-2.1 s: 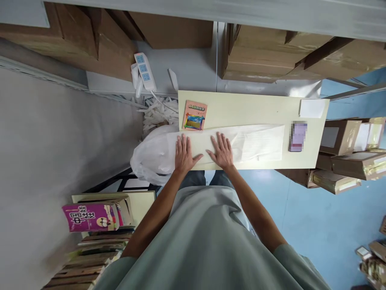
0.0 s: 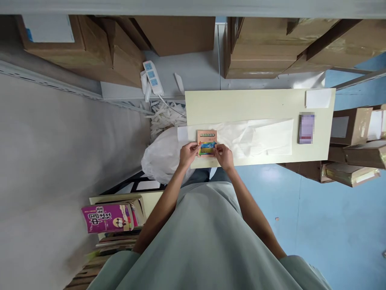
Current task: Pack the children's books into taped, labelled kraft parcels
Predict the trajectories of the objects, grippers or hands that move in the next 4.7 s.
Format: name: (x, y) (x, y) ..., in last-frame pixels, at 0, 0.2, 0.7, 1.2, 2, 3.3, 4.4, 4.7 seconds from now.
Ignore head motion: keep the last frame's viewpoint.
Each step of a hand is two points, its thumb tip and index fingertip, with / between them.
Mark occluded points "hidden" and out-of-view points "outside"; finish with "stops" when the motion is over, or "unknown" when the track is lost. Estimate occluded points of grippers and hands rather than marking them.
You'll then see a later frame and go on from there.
small orange children's book: (207, 142) (206, 142) (206, 143) (211, 137) (206, 138) (225, 137) (245, 129) (246, 134)
white foam wrapping sheet: (236, 139) (236, 139) (236, 140) (243, 140) (244, 139) (255, 134) (266, 129) (267, 130)
left hand: (204, 144)/(200, 146) (200, 145)/(198, 146) (184, 143)/(183, 144) (210, 139)/(210, 140) (201, 145)/(198, 143) (218, 143)/(215, 140) (257, 135)/(251, 133) (243, 136)/(239, 133)
right hand: (214, 147)/(214, 148) (215, 147)/(214, 148) (214, 147)/(215, 148) (215, 146)/(215, 144) (214, 150)/(210, 144) (238, 146)/(234, 145) (267, 143)/(262, 142) (260, 142)/(255, 139)

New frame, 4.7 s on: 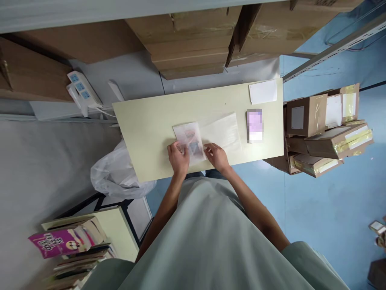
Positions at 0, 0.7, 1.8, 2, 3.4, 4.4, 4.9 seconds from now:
white foam wrapping sheet: (205, 139) (211, 138) (210, 137) (195, 141) (198, 138) (139, 128) (146, 132)
left hand: (186, 146)/(182, 143) (196, 144)/(191, 143) (199, 145)/(196, 145) (188, 147)/(184, 147) (191, 148)/(189, 140) (135, 143)/(132, 132) (195, 150)/(199, 143)
right hand: (206, 150)/(202, 147) (207, 149)/(202, 146) (218, 147)/(214, 142) (203, 151)/(198, 147) (210, 143)/(207, 140) (157, 133)/(152, 131) (226, 132)/(222, 129)

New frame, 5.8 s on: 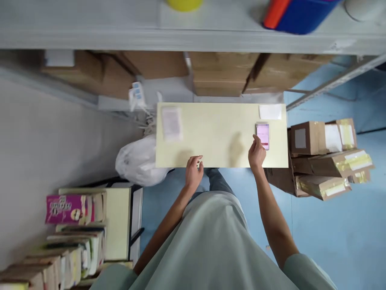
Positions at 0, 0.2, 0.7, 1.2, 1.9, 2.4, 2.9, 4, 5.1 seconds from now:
small kraft cardboard box: hidden outside outside outside outside outside outside (209, 135) (209, 136)
left hand: (201, 163)/(203, 158) (173, 189)/(175, 183) outside outside outside outside outside (188, 149)/(185, 130) (180, 132)/(187, 129)
right hand: (255, 142)/(253, 136) (224, 158)/(224, 149) (122, 251)/(118, 236) outside outside outside outside (228, 145)/(229, 134) (233, 128)/(226, 129)

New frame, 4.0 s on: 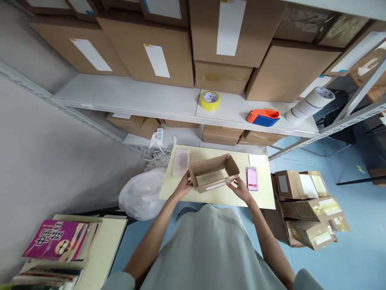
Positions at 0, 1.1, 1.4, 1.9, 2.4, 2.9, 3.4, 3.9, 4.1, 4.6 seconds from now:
left hand: (198, 183)/(197, 168) (195, 170)/(197, 167) (201, 173)/(200, 170) (203, 176)/(202, 171) (202, 173)/(197, 166) (203, 182)/(200, 158) (199, 174)/(202, 169) stops
right hand: (227, 182)/(228, 174) (231, 170)/(226, 170) (232, 170)/(229, 170) (231, 172)/(229, 171) (232, 171)/(230, 169) (228, 180)/(229, 162) (231, 174)/(227, 177) stops

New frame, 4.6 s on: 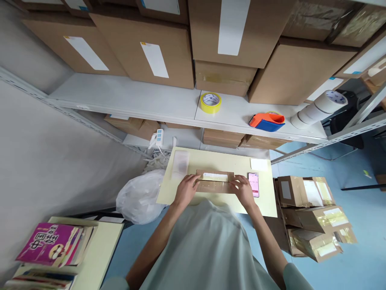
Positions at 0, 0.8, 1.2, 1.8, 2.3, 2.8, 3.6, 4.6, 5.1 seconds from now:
orange and blue tape dispenser: (267, 122) (267, 122) (264, 121) (251, 135) (224, 176) (216, 186) (212, 192) (207, 179) (210, 182)
left hand: (197, 181)/(201, 177) (214, 158)/(219, 158) (244, 138)/(248, 140) (216, 160)/(222, 157) (195, 187)/(196, 176) (194, 189)/(196, 189) (193, 186)/(198, 189) (196, 176)/(200, 178) (197, 181)/(195, 174)
right hand: (232, 182)/(227, 184) (252, 158)/(250, 153) (262, 126)/(269, 117) (247, 142)/(255, 133) (222, 183)/(226, 176) (215, 198)/(218, 181) (208, 195)/(226, 193) (200, 180)/(217, 182) (203, 183)/(221, 184)

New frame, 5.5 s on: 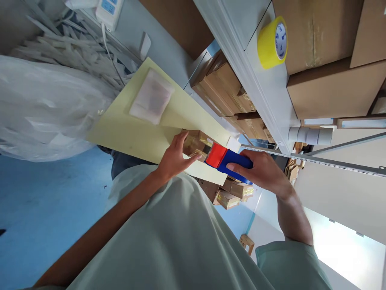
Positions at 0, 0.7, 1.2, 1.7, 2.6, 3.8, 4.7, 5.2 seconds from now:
small kraft cardboard box: (198, 145) (203, 148) (205, 155) (206, 156) (193, 148) (196, 154) (213, 166) (213, 166)
orange and blue tape dispenser: (229, 162) (235, 161) (228, 166) (227, 167) (230, 177) (220, 168) (295, 112) (290, 116)
left hand: (198, 155)/(192, 132) (198, 148)/(202, 136) (197, 152)/(199, 138) (200, 146)/(193, 148) (176, 128)/(172, 126) (178, 137)/(175, 132) (298, 144)/(312, 127) (216, 132)/(215, 115)
right hand: (226, 163)/(237, 167) (232, 163)/(242, 168) (223, 164)/(229, 171) (221, 165)/(225, 170) (225, 175)/(231, 181) (216, 167)/(218, 169) (290, 117)/(290, 115) (259, 145)/(260, 138)

